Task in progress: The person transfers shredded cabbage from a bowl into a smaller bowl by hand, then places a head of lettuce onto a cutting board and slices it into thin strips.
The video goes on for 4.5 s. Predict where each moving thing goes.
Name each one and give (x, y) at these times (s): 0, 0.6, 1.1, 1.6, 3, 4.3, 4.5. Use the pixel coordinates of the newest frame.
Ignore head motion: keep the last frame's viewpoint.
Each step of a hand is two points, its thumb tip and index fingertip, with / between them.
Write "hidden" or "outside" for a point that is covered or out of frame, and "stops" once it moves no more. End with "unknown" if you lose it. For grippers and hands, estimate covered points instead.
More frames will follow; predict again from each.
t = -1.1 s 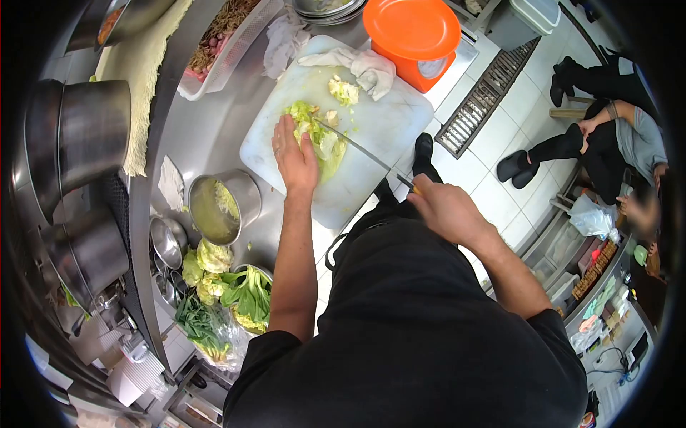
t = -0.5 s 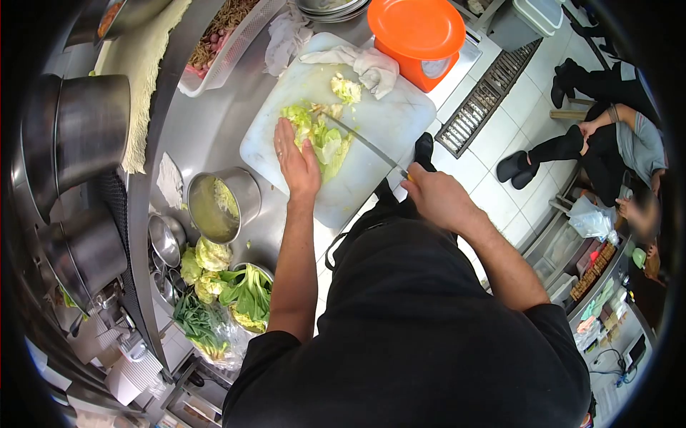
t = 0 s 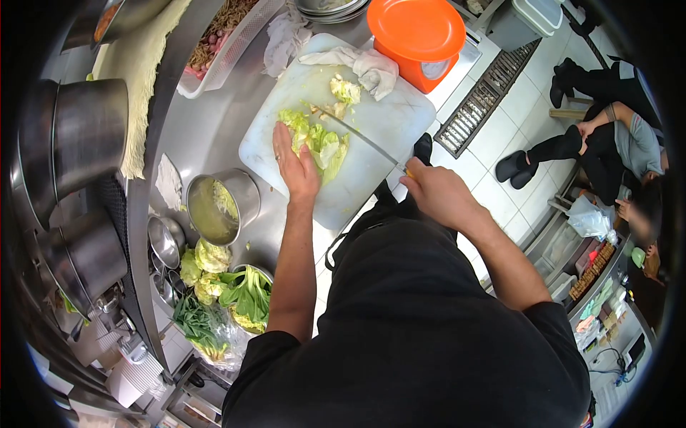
long knife with yellow handle: (372, 144) (377, 134) (379, 135) (397, 124) (395, 144) (355, 176) (348, 167)
head of lettuce: (316, 143) (317, 140) (314, 138) (312, 137) (284, 164) (300, 168) (300, 167)
left hand: (304, 145)/(281, 123) (324, 148)/(291, 121) (336, 153)/(284, 124) (341, 164)/(322, 130) (288, 182)/(271, 157) (312, 170)/(271, 167) (310, 170)/(273, 165)
right hand: (403, 181)/(415, 176) (408, 169)/(420, 167) (412, 171)/(423, 168) (428, 165)/(439, 161) (425, 180)/(438, 177) (388, 202)/(396, 194) (382, 188)/(392, 179)

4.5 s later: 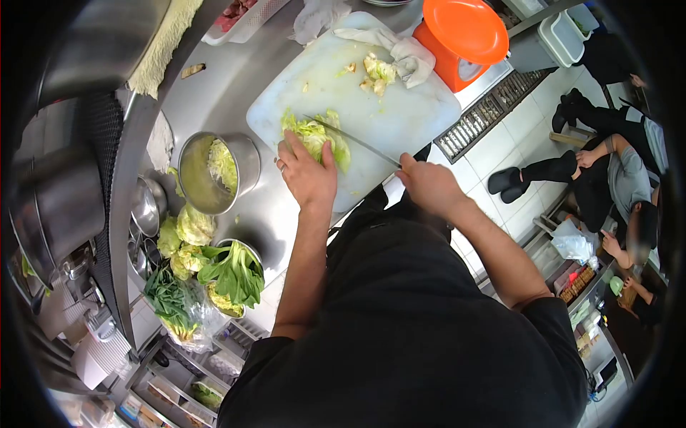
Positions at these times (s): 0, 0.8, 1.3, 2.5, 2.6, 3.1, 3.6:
long knife with yellow handle: (369, 148) (422, 106) (417, 116) (423, 50) (428, 72) (415, 116) (399, 128)
head of lettuce: (316, 139) (299, 147) (299, 147) (299, 147) (299, 147) (299, 147) (310, 144)
bunch of lettuce core scraps: (377, 73) (377, 73) (359, 78) outside outside outside outside
left hand: (327, 145)/(287, 133) (353, 73)/(311, 64) (356, 69)/(323, 55) outside outside (305, 161)/(267, 149) (313, 153)/(287, 152)
right hand: (401, 175)/(411, 168) (434, 146)/(448, 146) (425, 150)/(437, 151) (415, 77)/(423, 84) (423, 109)/(432, 112) (428, 156)/(441, 154) (413, 163)/(425, 156)

